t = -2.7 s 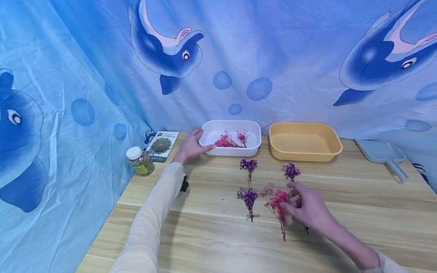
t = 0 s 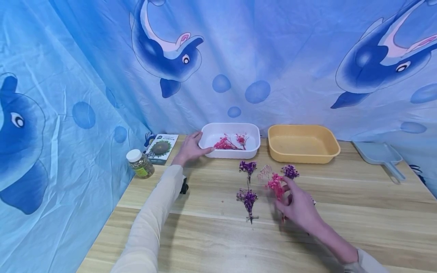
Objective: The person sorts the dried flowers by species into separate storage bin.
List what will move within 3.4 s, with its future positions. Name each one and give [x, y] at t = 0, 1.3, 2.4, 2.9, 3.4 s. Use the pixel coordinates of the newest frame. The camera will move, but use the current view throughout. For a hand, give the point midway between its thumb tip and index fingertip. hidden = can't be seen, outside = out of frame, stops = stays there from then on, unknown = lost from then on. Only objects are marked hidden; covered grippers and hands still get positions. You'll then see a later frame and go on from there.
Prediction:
pink dried flower bunch: [275, 185] [260, 146] [241, 134] [234, 133] [232, 141]
right hand: [275, 191] [259, 150] [239, 133] [232, 135] [236, 133]

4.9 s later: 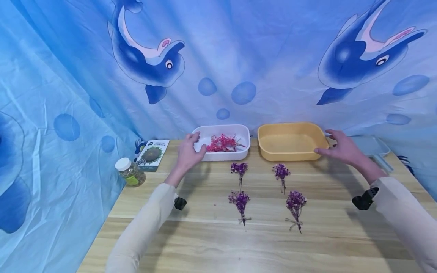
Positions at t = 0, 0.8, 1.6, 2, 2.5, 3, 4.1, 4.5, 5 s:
small purple dried flower bunch: [240, 171] [240, 171] [241, 169] [242, 169] [243, 170] [244, 171] [255, 159] [267, 149] [276, 139]
left hand: [198, 139] [229, 169] [238, 168] [239, 170] [241, 173] [241, 173] [253, 161] [262, 149] [271, 138]

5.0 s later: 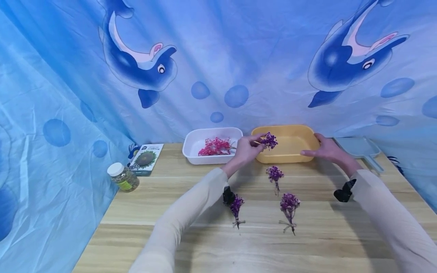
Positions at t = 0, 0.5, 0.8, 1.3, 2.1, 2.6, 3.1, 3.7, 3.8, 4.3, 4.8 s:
small purple dried flower bunch: [268, 141] [276, 135] [279, 135] [282, 137] [283, 151] stops
left hand: [263, 140] [271, 133] [274, 134] [276, 134] [271, 148] [269, 166] [273, 170] [275, 173] stops

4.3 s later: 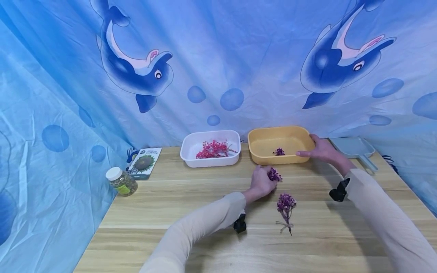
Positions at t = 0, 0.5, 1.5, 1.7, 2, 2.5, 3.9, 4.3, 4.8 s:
small purple dried flower bunch: [274, 176] [274, 174] [271, 145] [272, 140] [272, 137] [271, 137] [275, 150] stops
left hand: [272, 176] [274, 174] [273, 145] [274, 139] [273, 136] [271, 136] [245, 161] [224, 181] [224, 201]

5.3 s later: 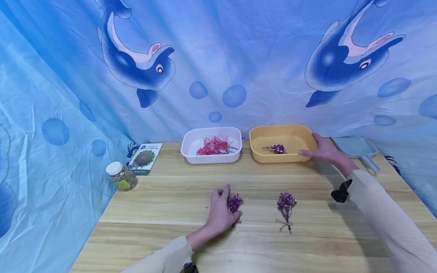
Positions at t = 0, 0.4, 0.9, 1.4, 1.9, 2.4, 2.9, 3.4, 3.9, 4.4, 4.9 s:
dark purple dried flower bunch with twine: [235, 204] [234, 202] [235, 193] [243, 175] [259, 153] [268, 137] [267, 137] [270, 143] [265, 145] [260, 147] [260, 147]
left hand: [231, 200] [230, 200] [232, 190] [242, 171] [258, 149] [268, 132] [267, 133] [269, 135] [274, 137] [279, 165] [284, 198]

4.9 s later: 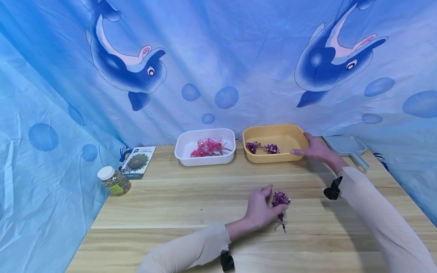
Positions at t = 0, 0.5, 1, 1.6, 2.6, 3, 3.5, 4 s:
purple dried flower bunch with twine: [280, 203] [281, 205] [281, 202] [278, 199] [274, 157] [279, 133] [284, 129] [288, 131]
left hand: [277, 197] [281, 205] [277, 205] [277, 204] [272, 158] [277, 133] [282, 129] [285, 131]

